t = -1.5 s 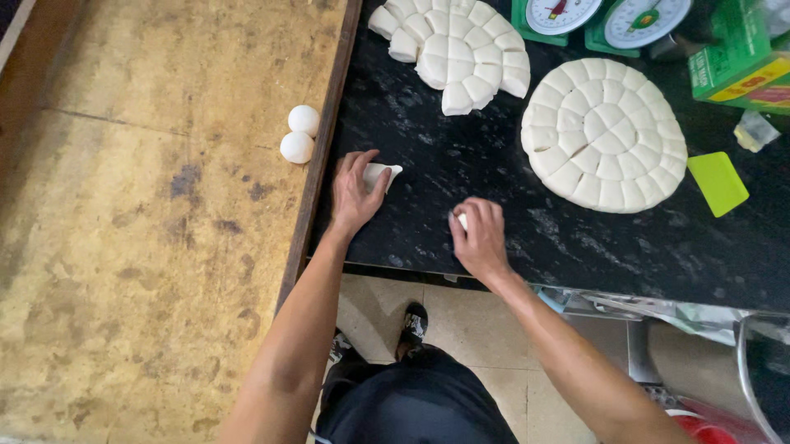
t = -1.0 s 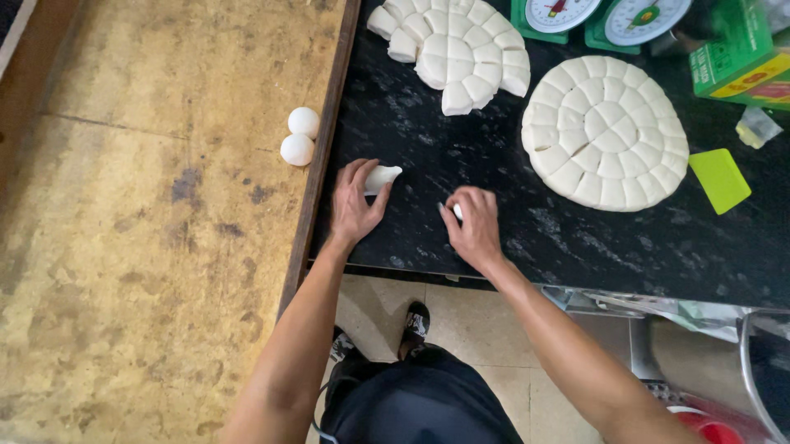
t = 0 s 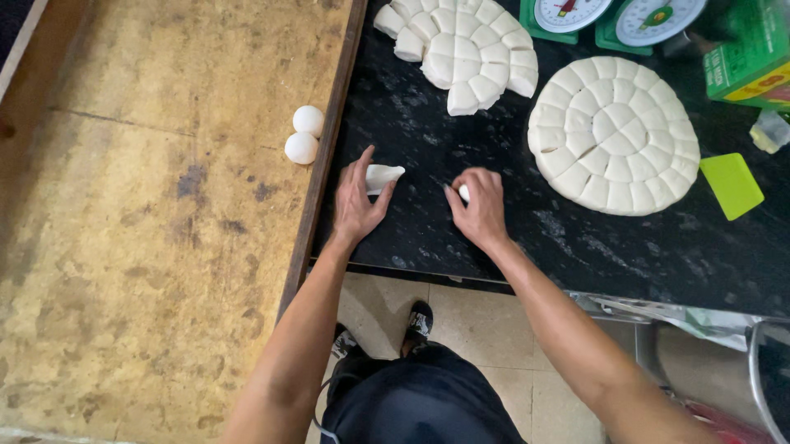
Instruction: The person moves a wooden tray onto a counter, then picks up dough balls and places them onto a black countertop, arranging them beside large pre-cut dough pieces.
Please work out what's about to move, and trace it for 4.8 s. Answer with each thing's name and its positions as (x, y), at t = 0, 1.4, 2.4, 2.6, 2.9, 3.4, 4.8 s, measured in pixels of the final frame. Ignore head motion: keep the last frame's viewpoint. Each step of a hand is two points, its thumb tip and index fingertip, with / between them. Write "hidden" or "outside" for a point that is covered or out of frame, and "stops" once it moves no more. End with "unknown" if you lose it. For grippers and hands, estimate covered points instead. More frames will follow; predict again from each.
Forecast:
white dough piece: (467, 192) (283, 178) stops
white dough piece: (383, 178) (383, 178) (442, 178) (450, 225) (477, 172) (483, 175) (483, 191)
left hand: (392, 182)/(370, 145) (358, 171)/(347, 144) (360, 190)/(345, 169) (365, 187)/(348, 161) (372, 181)/(351, 150) (372, 180)/(357, 153) (374, 174)/(361, 152)
right hand: (450, 185)/(461, 181) (338, 136)/(338, 126) (409, 175)/(433, 173) (428, 224)/(437, 217) (448, 167)/(464, 166) (456, 170)/(472, 168) (466, 185)/(477, 180)

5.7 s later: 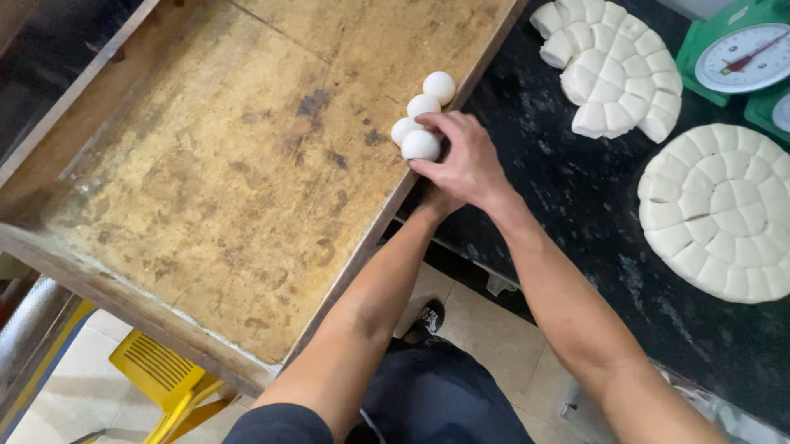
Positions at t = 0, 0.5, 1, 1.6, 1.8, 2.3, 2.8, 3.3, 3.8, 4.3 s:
white dough piece: (421, 147) (387, 161) stops
white dough piece: (589, 121) (589, 121) (584, 115) (593, 219) (594, 193) (593, 214) (574, 230) (563, 232) (561, 227) (576, 215)
left hand: (486, 173)/(475, 139) (497, 170)/(495, 138) (483, 166)/(485, 140) (488, 169)/(490, 140) (496, 170)/(496, 141) (500, 171)/(502, 144) (500, 172)/(502, 144) (498, 172)/(499, 149) (497, 171)/(497, 139) (497, 169)/(495, 139)
right hand: (415, 166)/(423, 129) (533, 123)/(538, 119) (592, 92)/(589, 106) (574, 205)/(586, 203) (574, 173)/(594, 181) (579, 196)/(595, 201) (563, 219)/(574, 217) (556, 215)/(569, 215) (559, 213)/(572, 210) (572, 203)/(588, 201)

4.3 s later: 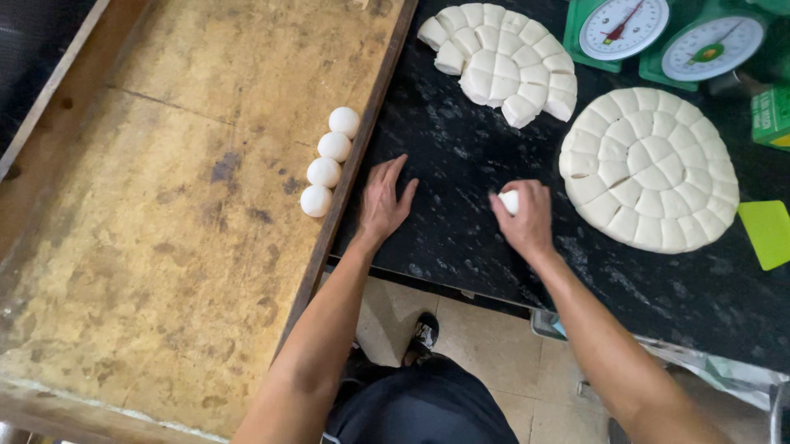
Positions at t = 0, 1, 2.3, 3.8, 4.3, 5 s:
white dough piece: (509, 201) (299, 225) stops
white dough piece: (518, 111) (518, 111) (487, 170) (489, 173) (491, 168) (506, 191)
left hand: (414, 182)/(404, 155) (411, 185)/(398, 156) (396, 185)/(380, 153) (413, 188)/(403, 157) (413, 188)/(401, 154) (410, 192)/(386, 150)
right hand: (494, 193)/(508, 188) (303, 237)/(294, 209) (482, 160)/(507, 150) (462, 169)/(479, 169) (466, 163)/(483, 163) (490, 195)/(507, 180)

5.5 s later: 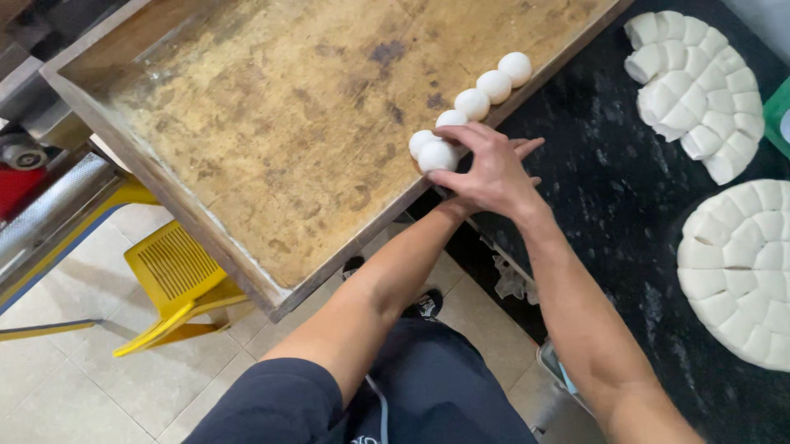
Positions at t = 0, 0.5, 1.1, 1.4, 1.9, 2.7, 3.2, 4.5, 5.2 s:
white dough piece: (437, 157) (417, 172) stops
white dough piece: (739, 148) (739, 148) (739, 148) (759, 170) (662, 254) (650, 236) (654, 232) (656, 259) (520, 56)
left hand: (531, 188)/(536, 144) (548, 178)/(548, 135) (558, 178)/(560, 137) (558, 179)/(561, 138) (560, 188)/(565, 143) (553, 204)/(567, 166) (552, 206)/(563, 169) (574, 177)/(573, 158) (505, 76)/(505, 71)
right hand: (436, 177)/(440, 138) (536, 129)/(539, 120) (719, 176)/(710, 202) (707, 170)/(718, 185) (610, 238)/(624, 236) (602, 214)/(620, 221) (617, 209)/(628, 218) (629, 258)/(661, 247) (524, 62)/(554, 13)

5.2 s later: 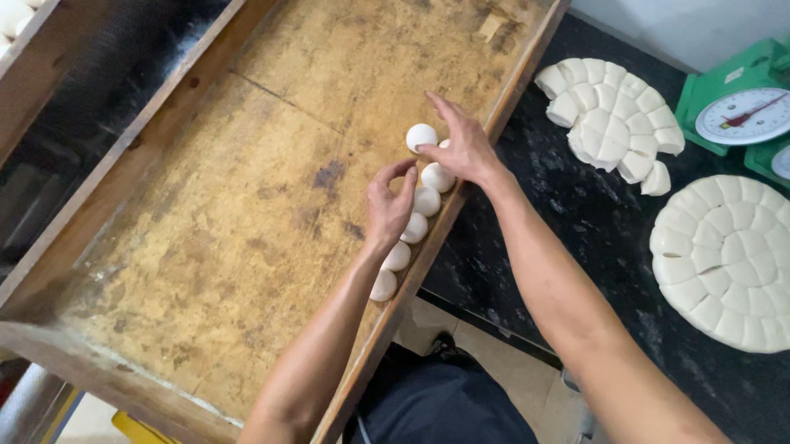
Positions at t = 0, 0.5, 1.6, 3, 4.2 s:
white dough piece: (421, 138) (405, 142) stops
white dough piece: (655, 180) (623, 172) (579, 278) (575, 211) (415, 162)
left hand: (415, 168)/(413, 159) (519, 195)/(518, 182) (508, 209)/(507, 194) (513, 209)/(510, 195) (517, 200)/(515, 182)
right hand: (426, 144)/(435, 95) (600, 180)/(622, 157) (560, 264)/(569, 260) (547, 201)/(565, 204) (415, 177)/(410, 140)

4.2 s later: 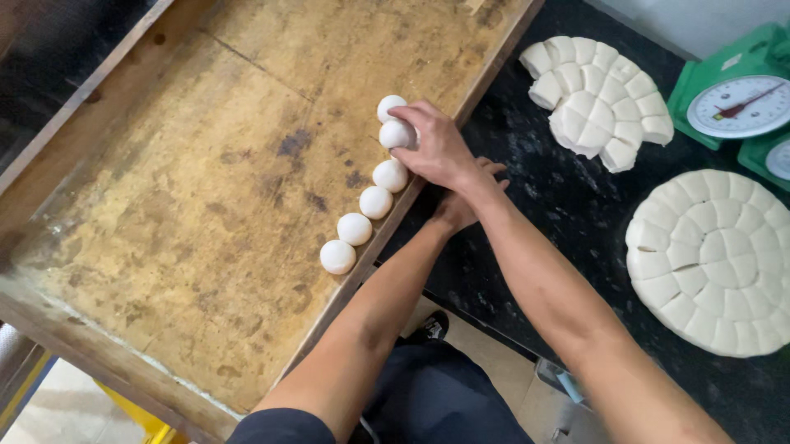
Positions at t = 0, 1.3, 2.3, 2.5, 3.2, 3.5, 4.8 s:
white dough piece: (396, 134) (361, 139) stops
white dough piece: (618, 155) (600, 213) (552, 196) (533, 247) (560, 227) (530, 223) (347, 164)
left hand: (502, 187)/(502, 168) (490, 182)/(486, 164) (487, 190)/(486, 174) (486, 189)/(487, 174) (489, 190)/(489, 177) (489, 192)/(488, 178) (487, 180)/(482, 159)
right hand: (396, 150)/(394, 113) (587, 200)/(615, 204) (522, 185)/(544, 188) (516, 235)/(530, 231) (542, 213)/(556, 214) (513, 212)/(527, 212) (357, 171)/(351, 126)

